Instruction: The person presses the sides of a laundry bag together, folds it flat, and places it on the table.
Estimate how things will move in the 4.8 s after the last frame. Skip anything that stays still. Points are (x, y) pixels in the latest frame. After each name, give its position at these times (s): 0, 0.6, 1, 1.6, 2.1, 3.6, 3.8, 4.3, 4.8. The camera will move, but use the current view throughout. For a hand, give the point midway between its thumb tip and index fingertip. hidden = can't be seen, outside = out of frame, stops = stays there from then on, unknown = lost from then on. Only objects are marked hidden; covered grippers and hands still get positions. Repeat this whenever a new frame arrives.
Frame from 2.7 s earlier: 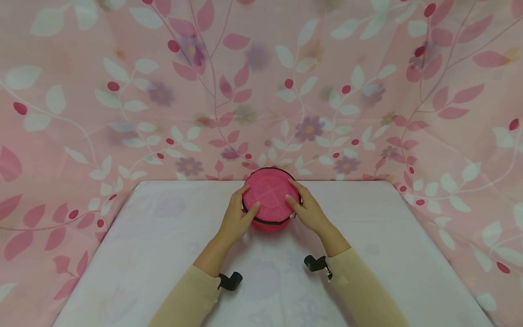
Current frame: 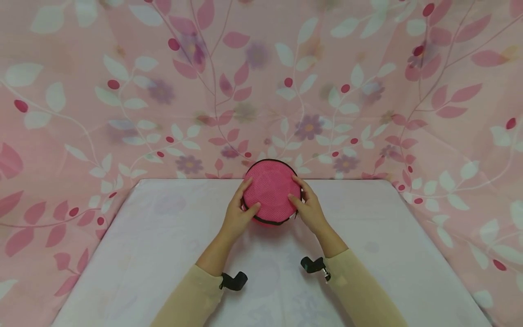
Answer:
round pink mesh laundry bag: (271, 192) (270, 193) (270, 194) (270, 197) (270, 198) (272, 202) (271, 203) (271, 201) (274, 199)

